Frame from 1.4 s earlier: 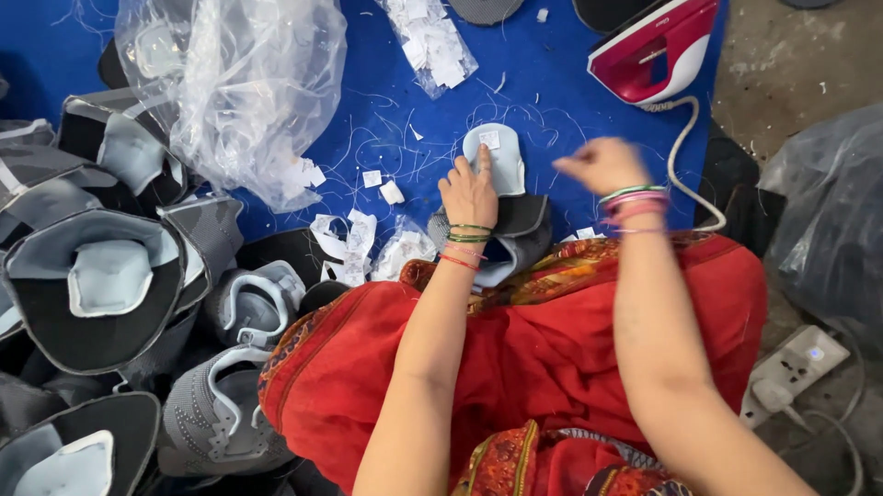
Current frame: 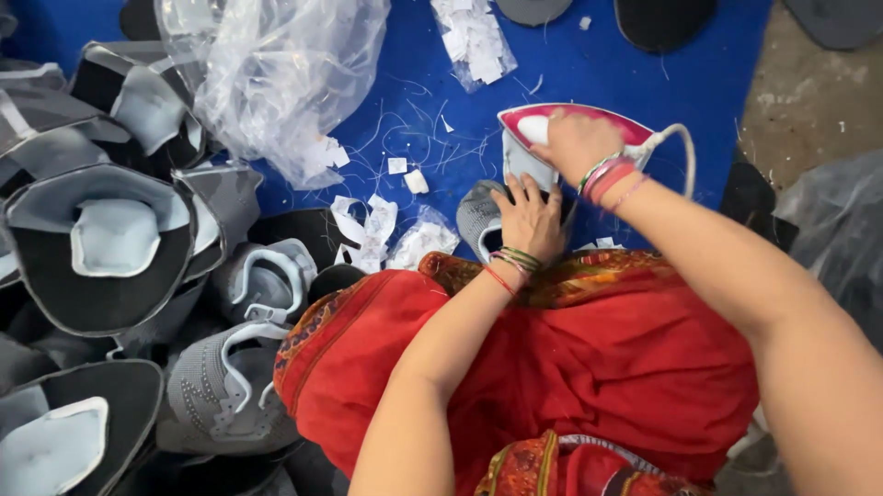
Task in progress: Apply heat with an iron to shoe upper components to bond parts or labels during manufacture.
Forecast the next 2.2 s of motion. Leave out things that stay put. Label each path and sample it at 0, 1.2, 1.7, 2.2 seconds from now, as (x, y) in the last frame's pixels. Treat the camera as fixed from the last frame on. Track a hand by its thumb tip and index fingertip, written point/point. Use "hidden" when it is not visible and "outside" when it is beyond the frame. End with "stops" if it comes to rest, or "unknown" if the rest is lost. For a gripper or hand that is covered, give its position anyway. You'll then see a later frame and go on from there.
pink and white electric iron: (574, 132) (576, 120) (582, 146) (623, 58)
right hand: (530, 146)/(561, 124) (530, 138)/(560, 121) (543, 154)/(570, 133) (627, 65)/(664, 52)

